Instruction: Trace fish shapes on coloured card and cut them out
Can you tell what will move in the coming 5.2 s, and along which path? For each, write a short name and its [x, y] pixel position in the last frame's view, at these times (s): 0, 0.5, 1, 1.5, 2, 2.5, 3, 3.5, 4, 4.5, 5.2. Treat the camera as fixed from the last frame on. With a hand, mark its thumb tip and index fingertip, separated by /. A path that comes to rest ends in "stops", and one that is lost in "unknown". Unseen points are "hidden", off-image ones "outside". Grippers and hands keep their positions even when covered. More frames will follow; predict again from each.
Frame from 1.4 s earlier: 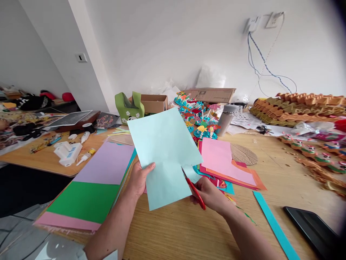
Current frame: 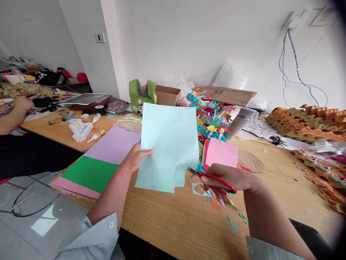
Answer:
light blue card sheet: [169, 147] [168, 146] [162, 140] [162, 140] [163, 141] [163, 141] [165, 142] [168, 142] [171, 145] [173, 146] [174, 148]
red-handled scissors: [212, 180] [210, 177] [200, 165] [198, 163] [197, 162] [196, 161] [204, 170] [218, 180] [210, 180] [209, 181] [213, 185]
right hand: [201, 182]/[207, 194] [198, 177]/[203, 191] [190, 159]/[197, 180] [186, 158]/[194, 173] [184, 158]/[194, 172] [184, 157]/[194, 169] [193, 169]/[198, 180] [206, 182]/[216, 194] [197, 182]/[211, 193] [196, 183]/[206, 194] [204, 189]/[208, 200]

